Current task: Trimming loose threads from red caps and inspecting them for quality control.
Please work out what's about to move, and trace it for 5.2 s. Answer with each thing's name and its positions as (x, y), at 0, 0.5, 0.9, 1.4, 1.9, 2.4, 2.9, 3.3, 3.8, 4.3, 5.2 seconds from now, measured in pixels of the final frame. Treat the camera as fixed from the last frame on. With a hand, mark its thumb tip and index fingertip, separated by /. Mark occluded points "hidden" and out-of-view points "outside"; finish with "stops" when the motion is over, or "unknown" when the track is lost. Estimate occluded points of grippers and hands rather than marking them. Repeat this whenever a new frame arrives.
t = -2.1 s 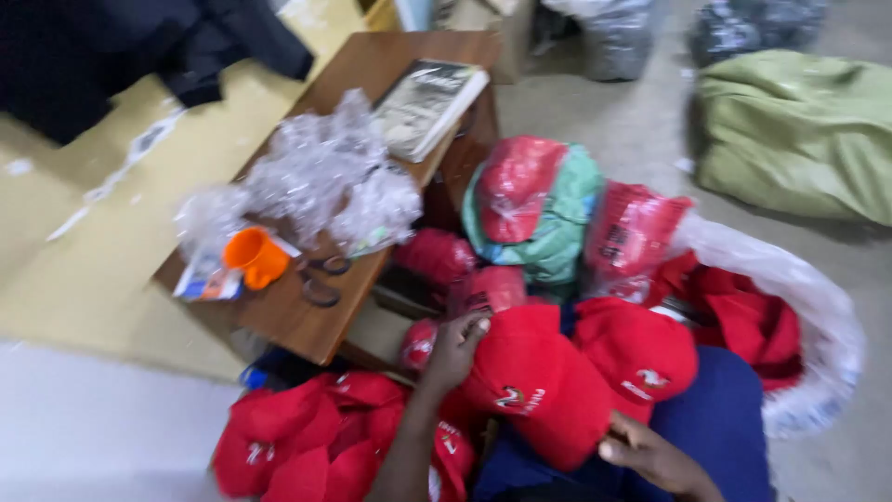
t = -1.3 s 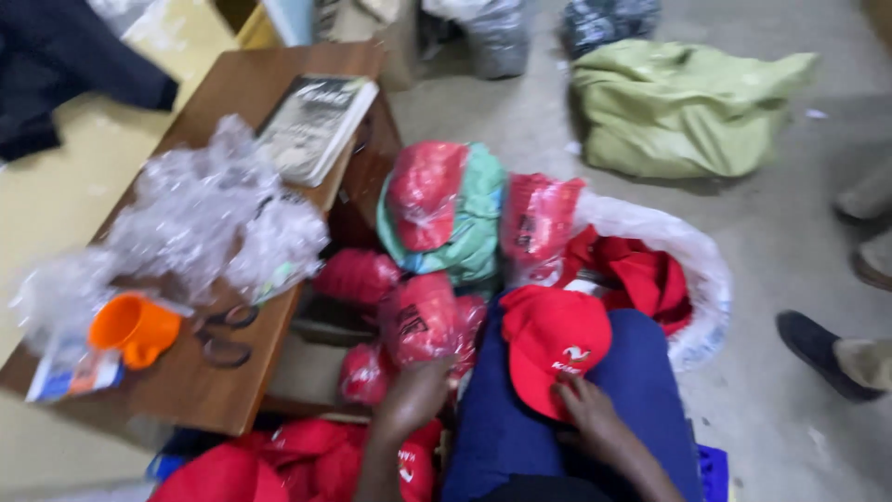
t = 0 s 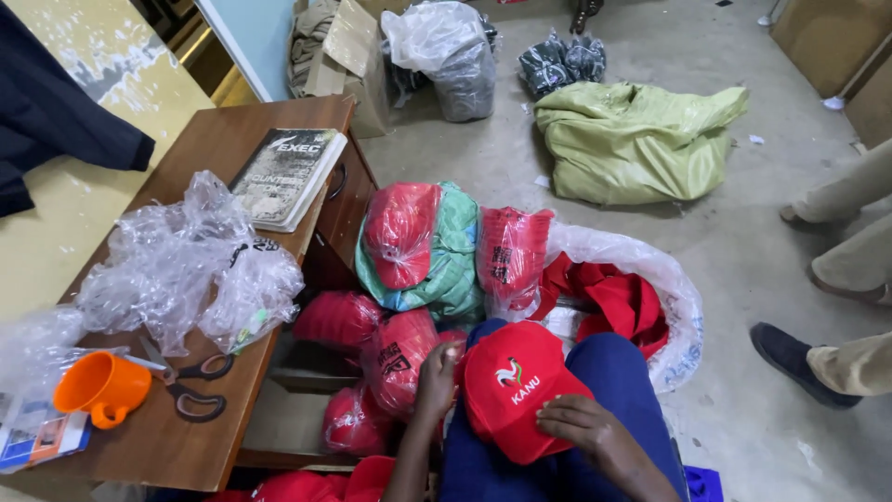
red KANU cap: (521, 388) (528, 378) (532, 383) (546, 384) (532, 388) stops
stack of red caps: (481, 425) (513, 440) (513, 440) hidden hidden hidden hidden hidden hidden hidden hidden
left hand: (450, 348)/(460, 342) (463, 349)/(474, 364) (475, 351)/(486, 357) (478, 364)/(463, 364) (519, 401)/(517, 363) (525, 402)/(522, 373) (530, 400)/(527, 371) (517, 399)/(517, 374) (519, 406)/(516, 377) (524, 413)/(524, 390) (522, 406)/(524, 389)
right hand: (564, 440)/(537, 423) (584, 379)/(593, 347) (587, 368)/(562, 364) (578, 381)/(559, 361) (566, 386)/(540, 368) (559, 390)/(539, 375) (552, 392)/(534, 379) (552, 391)/(536, 377) (557, 383)/(533, 372) (556, 384)/(534, 379) (551, 383)/(530, 379)

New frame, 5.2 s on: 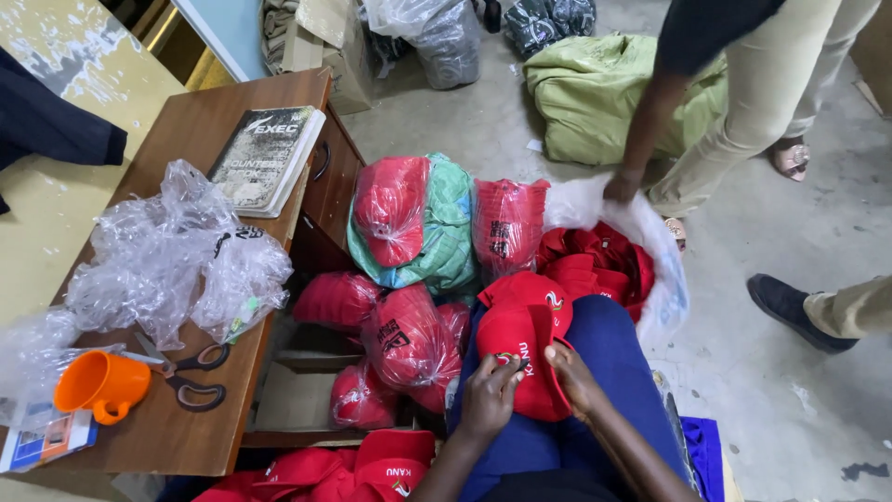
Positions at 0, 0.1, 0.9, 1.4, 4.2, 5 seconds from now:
red KANU cap: (524, 358) (524, 359) (526, 360) (523, 363) hidden (539, 348)
plastic-wrapped bundle of red caps: (404, 335) (404, 335) (404, 335) (404, 335) (380, 361) (381, 359)
left hand: (518, 373)/(520, 356) (518, 375)/(521, 356) (520, 376)/(525, 360) (519, 374)/(521, 358) (332, 388)/(335, 374) (490, 361)/(492, 331)

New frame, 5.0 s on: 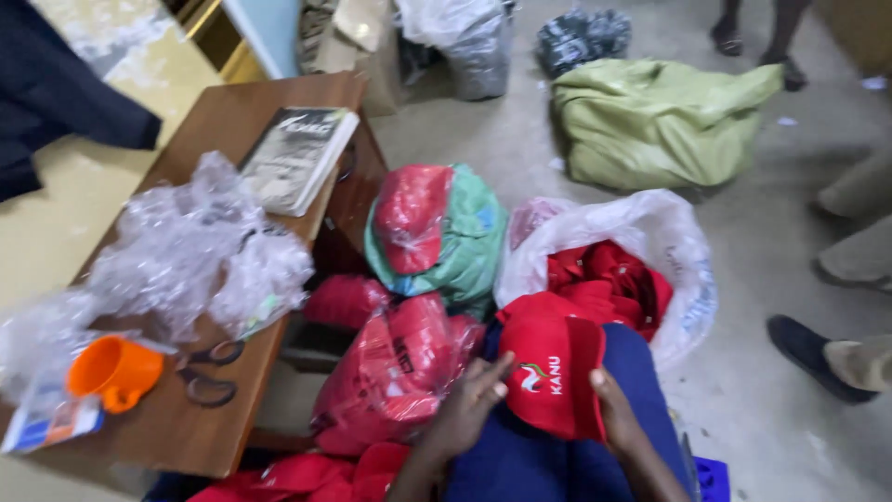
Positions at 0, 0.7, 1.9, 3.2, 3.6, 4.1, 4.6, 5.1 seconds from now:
small purple thread snips: hidden (516, 375) (521, 373) (513, 370) (510, 369) (513, 367) (520, 384) (534, 387)
left hand: (501, 383)/(504, 352) (518, 387)/(527, 364) (520, 381)/(528, 362) (509, 379)/(513, 359) (504, 374)/(510, 357) (508, 373)/(513, 356) (531, 388)/(538, 370) (538, 399)/(544, 371)
right hand: (590, 372)/(568, 350) (577, 366)/(560, 345) (580, 362)/(556, 344) (593, 374)/(552, 356) (594, 371)/(553, 356) (591, 368)/(556, 352) (583, 358)/(555, 360) (578, 357)/(551, 346)

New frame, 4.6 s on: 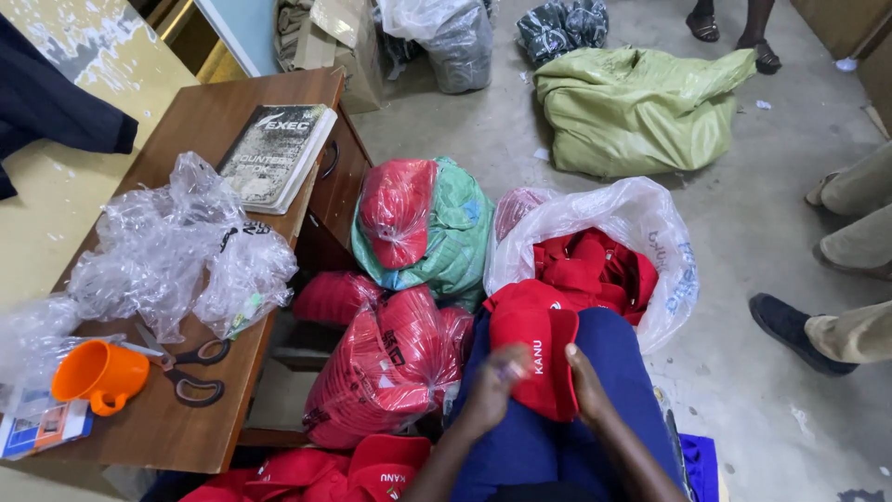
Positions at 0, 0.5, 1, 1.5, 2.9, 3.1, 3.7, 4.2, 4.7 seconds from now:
red KANU cap: (535, 357) (532, 359) (530, 361) (529, 361) (426, 433) outside outside hidden hidden
red KANU cap: (530, 294) (530, 294) (530, 294) (530, 294) (530, 294) (530, 294) (530, 294) (533, 321) (525, 367)
stack of red caps: hidden hidden hidden hidden (548, 370) (548, 370) (548, 370) (519, 350) (502, 423)
left hand: (518, 375)/(525, 358) (526, 386)/(531, 359) (524, 385)/(530, 364) (528, 382)/(533, 359) (358, 395)/(365, 377) (238, 481)/(246, 483) outside (348, 406)/(354, 400) (462, 362)/(475, 361)
right hand: (568, 344)/(542, 347) (563, 343)/(538, 334) (563, 344)/(538, 339) (560, 344)/(543, 350) (499, 460)/(478, 453) (496, 448)/(476, 446) (519, 421)/(509, 415) (552, 371)/(570, 335) (555, 410)/(538, 392)

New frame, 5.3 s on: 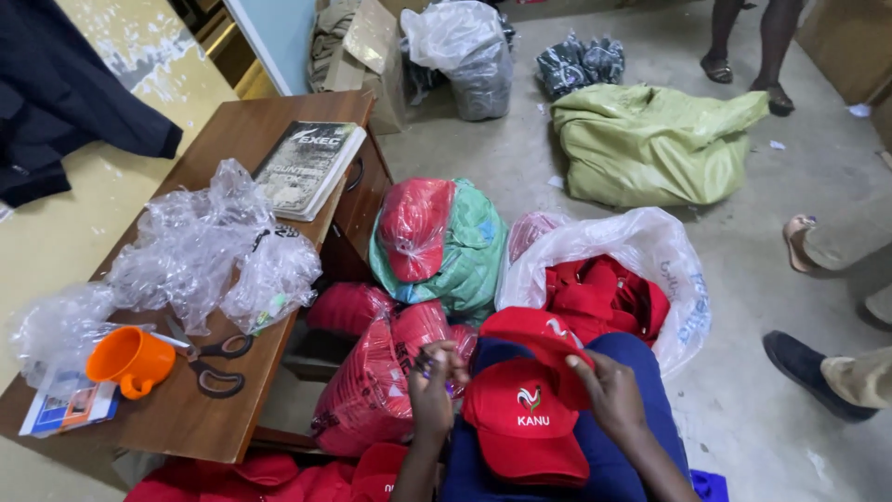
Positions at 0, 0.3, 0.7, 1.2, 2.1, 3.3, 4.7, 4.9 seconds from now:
red KANU cap: (544, 346) (535, 340) (566, 358) (507, 376) (511, 406) (547, 374) (534, 382) (534, 382)
small purple thread snips: (425, 371) (503, 396) (498, 386) (514, 410) hidden (483, 426) (496, 393) (496, 395)
left hand: (445, 353)/(458, 349) (527, 384)/(542, 366) (513, 376)/(529, 376) (528, 396)/(525, 356) (447, 358)/(464, 348) (486, 382)/(489, 385) (497, 402)/(504, 372) (497, 402)/(503, 374)
right hand: (569, 360)/(569, 364) (578, 366)/(570, 363) (615, 353)/(602, 357) (566, 375)/(552, 380) (593, 455)/(551, 438) (609, 386)/(569, 366) (587, 424)/(543, 382) (584, 426)/(543, 381)

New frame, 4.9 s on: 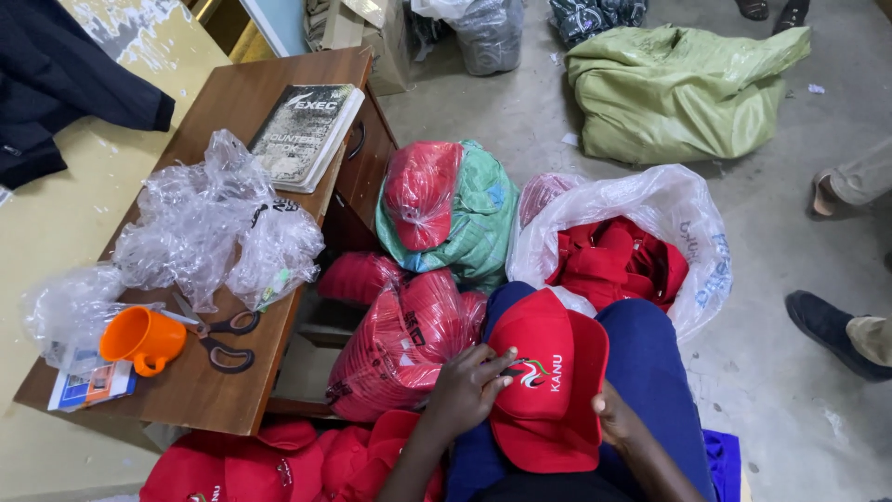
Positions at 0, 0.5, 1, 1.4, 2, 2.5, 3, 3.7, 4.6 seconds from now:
right hand: (598, 403)/(556, 355) (595, 403)/(552, 356) (594, 409)/(548, 360) (590, 412)/(548, 363) (588, 374)/(552, 348) (580, 367)/(547, 342) stops

